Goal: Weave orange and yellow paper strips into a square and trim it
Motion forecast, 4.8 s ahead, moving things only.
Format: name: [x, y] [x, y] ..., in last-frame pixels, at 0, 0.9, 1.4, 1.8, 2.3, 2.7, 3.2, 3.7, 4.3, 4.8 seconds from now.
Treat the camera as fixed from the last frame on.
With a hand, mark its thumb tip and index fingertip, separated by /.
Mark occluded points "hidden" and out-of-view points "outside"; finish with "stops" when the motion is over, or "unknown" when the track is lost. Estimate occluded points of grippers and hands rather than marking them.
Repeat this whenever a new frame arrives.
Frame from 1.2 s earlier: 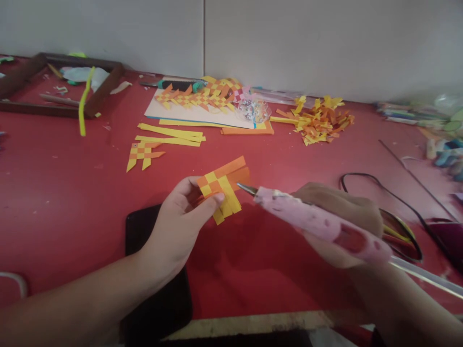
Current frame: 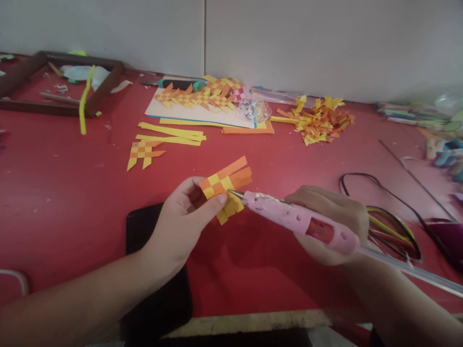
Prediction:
woven orange and yellow paper square: [226, 187] [225, 186] [232, 196] [238, 208] [238, 214] [244, 225] [243, 223] [240, 218] [246, 212] [244, 215]
pink hot glue gun: [300, 222] [282, 179] stops
left hand: [226, 192]/[219, 182] [219, 195]/[215, 177] [237, 202]/[226, 189] [248, 217]/[236, 195] [249, 224]/[230, 207] [254, 234]/[238, 209] [244, 209]/[234, 202] [235, 204]/[229, 196] [238, 212]/[240, 212] [238, 212]/[243, 212]
right hand: [291, 221]/[287, 213] [299, 192]/[288, 174] [287, 215]/[280, 188] [255, 215]/[251, 218] [254, 222]/[259, 233] [252, 231]/[257, 233] [258, 210]/[262, 213] [262, 204]/[257, 207] [263, 219]/[263, 216] [254, 227]/[264, 229]

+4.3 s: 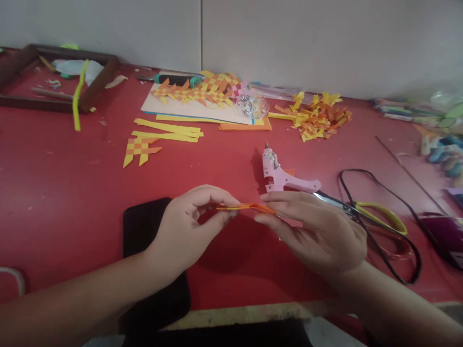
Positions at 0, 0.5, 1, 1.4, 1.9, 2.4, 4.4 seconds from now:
woven orange and yellow paper square: [242, 207] [241, 211] [242, 217] [246, 232] [248, 216] [238, 193] [230, 198]
pink hot glue gun: [281, 176] [281, 176] [281, 176] [281, 176] [281, 176] [279, 174] [295, 172]
scissors with yellow and red handles: [362, 213] [362, 213] [362, 213] [362, 213] [362, 213] [362, 213] [457, 206]
left hand: [234, 208]/[237, 207] [235, 207]/[240, 208] [238, 208]/[238, 203] [248, 218]/[243, 204] [243, 209]/[238, 196] [231, 198]/[228, 180] [235, 199]/[226, 190]
right hand: [259, 214]/[260, 211] [251, 222]/[261, 224] [262, 208]/[265, 214] [255, 217]/[263, 234] [283, 182]/[270, 199] [298, 188]/[285, 170] outside/[428, 187]

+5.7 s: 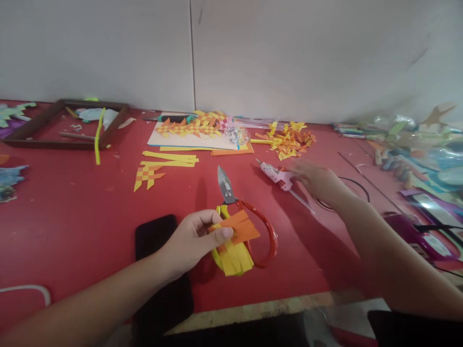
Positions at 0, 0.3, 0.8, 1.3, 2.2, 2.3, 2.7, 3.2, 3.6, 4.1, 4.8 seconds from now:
woven orange and yellow paper square: [234, 237] [232, 220] [229, 235] [210, 192] [206, 191] [207, 191] [210, 194] [210, 195] [210, 197] stops
scissors with yellow and red handles: [235, 207] [235, 207] [229, 195] [261, 205] [264, 203] [260, 207] [256, 212] stops
left hand: [235, 229]/[221, 236] [230, 219]/[225, 223] [222, 227]/[222, 227] [208, 192]/[200, 196] [203, 192]/[199, 192] [204, 192]/[200, 192] [206, 193]/[206, 194] [206, 194]/[206, 193] [206, 195]/[205, 194] stops

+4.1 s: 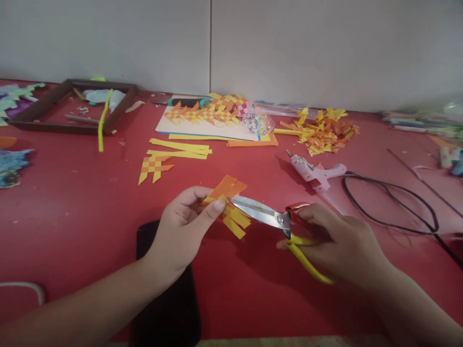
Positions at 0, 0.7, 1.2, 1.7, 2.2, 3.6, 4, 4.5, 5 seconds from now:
woven orange and yellow paper square: [227, 202] [228, 204] [229, 206] [230, 208] [227, 204] [214, 186] [214, 190] stops
left hand: [223, 200]/[223, 198] [223, 201]/[223, 200] [223, 202]/[223, 201] [226, 203]/[225, 203] [222, 198]/[219, 199] [219, 192]/[216, 203] [220, 197]/[206, 203] [221, 197]/[205, 200] [224, 198]/[212, 197]
right hand: [281, 241]/[298, 222] [280, 244]/[300, 224] [279, 242]/[298, 222] [279, 237]/[298, 223] [283, 232]/[305, 223] [280, 239]/[296, 231] [279, 238]/[300, 232] [278, 238]/[298, 225] [278, 239]/[299, 227]

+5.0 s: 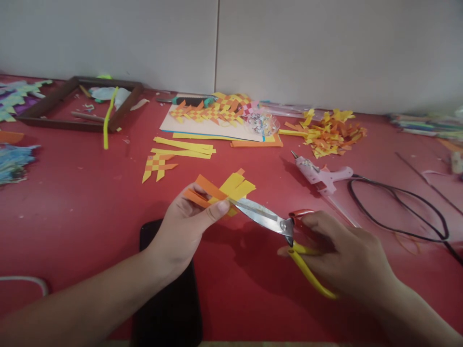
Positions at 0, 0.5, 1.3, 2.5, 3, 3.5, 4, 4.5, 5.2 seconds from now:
woven orange and yellow paper square: [220, 193] [219, 193] [217, 192] [230, 211] [237, 209] [250, 254] [245, 245] [238, 220] [242, 211]
scissors with yellow and red handles: [287, 229] [288, 230] [296, 220] hidden [299, 205] [295, 202] [302, 200] [308, 204] [307, 211]
left hand: [229, 199]/[216, 197] [230, 199]/[220, 202] [225, 193]/[211, 196] [232, 204]/[224, 213] [241, 213]/[233, 194] [247, 239]/[238, 241] [233, 210]/[237, 230] [242, 219]/[235, 206] [227, 206]/[232, 214]
right hand: [282, 241]/[303, 230] [282, 243]/[304, 231] [288, 232]/[313, 228] unknown

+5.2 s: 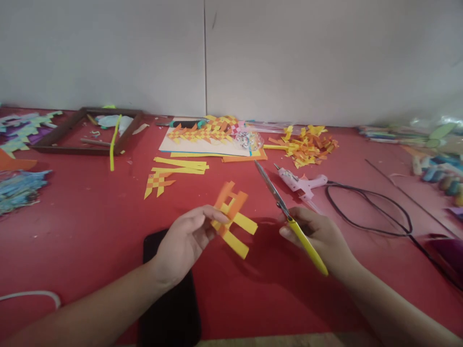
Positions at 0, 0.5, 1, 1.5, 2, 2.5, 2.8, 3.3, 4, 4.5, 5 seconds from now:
woven orange and yellow paper square: [229, 218] [230, 217] [207, 202] [203, 192] [204, 195] [201, 194] [202, 194] [203, 195] stops
scissors with yellow and red handles: [288, 216] [291, 219] [290, 233] [289, 249] [288, 251] stops
left hand: [216, 214]/[222, 221] [223, 215]/[216, 202] [209, 196]/[198, 179] [206, 193]/[189, 173] [209, 192]/[199, 190] [205, 191]/[196, 189] [208, 192]/[196, 188] [209, 193]/[195, 191] [212, 195]/[197, 190] stops
right hand: [274, 227]/[285, 230] [284, 235]/[279, 233] unknown

